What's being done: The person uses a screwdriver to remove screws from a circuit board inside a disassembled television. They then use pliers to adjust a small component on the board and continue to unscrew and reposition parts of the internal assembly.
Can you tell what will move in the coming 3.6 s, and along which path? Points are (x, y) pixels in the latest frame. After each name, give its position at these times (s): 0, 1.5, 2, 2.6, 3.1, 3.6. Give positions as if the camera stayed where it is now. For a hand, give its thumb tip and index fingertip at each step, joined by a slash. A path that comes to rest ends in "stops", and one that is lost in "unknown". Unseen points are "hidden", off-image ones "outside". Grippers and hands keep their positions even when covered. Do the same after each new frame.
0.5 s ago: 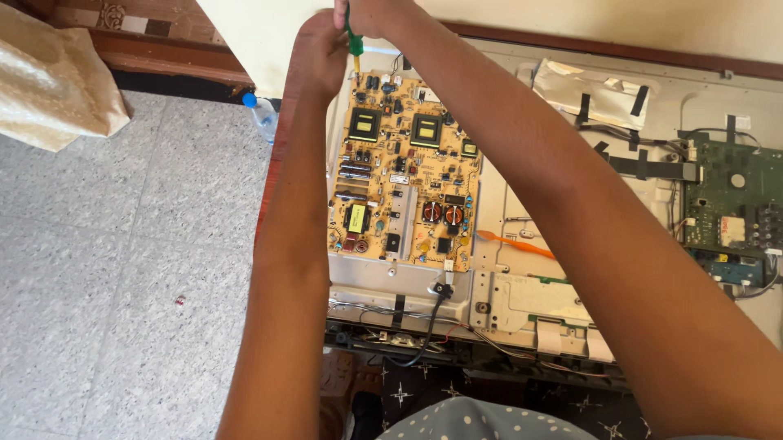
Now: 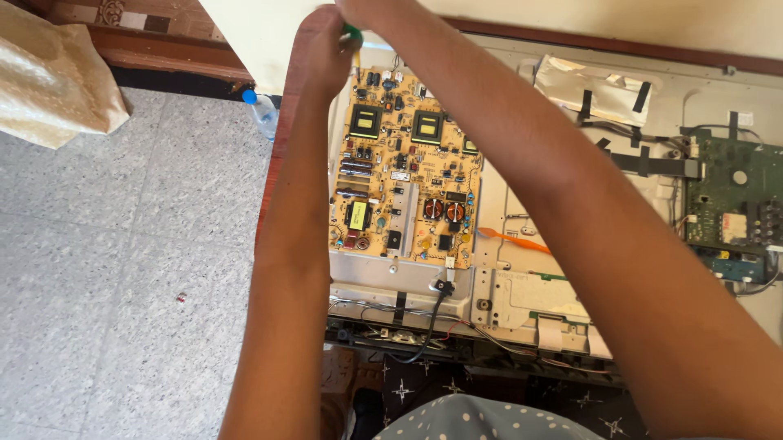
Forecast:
green-handled screwdriver: (351, 34) (354, 42) (360, 47) (522, 92) (644, 232) (632, 252)
left hand: (356, 37)/(350, 15) (369, 48)/(362, 32) (362, 53)/(358, 37) (352, 91)/(352, 89) (322, 88)/(321, 78) (261, 201)/(252, 196)
right hand: (327, 19)/(340, 23) (332, 25)/(348, 31) (343, 28)/(347, 35) (536, 100)/(541, 84) (672, 254)/(685, 237) (664, 274)/(675, 262)

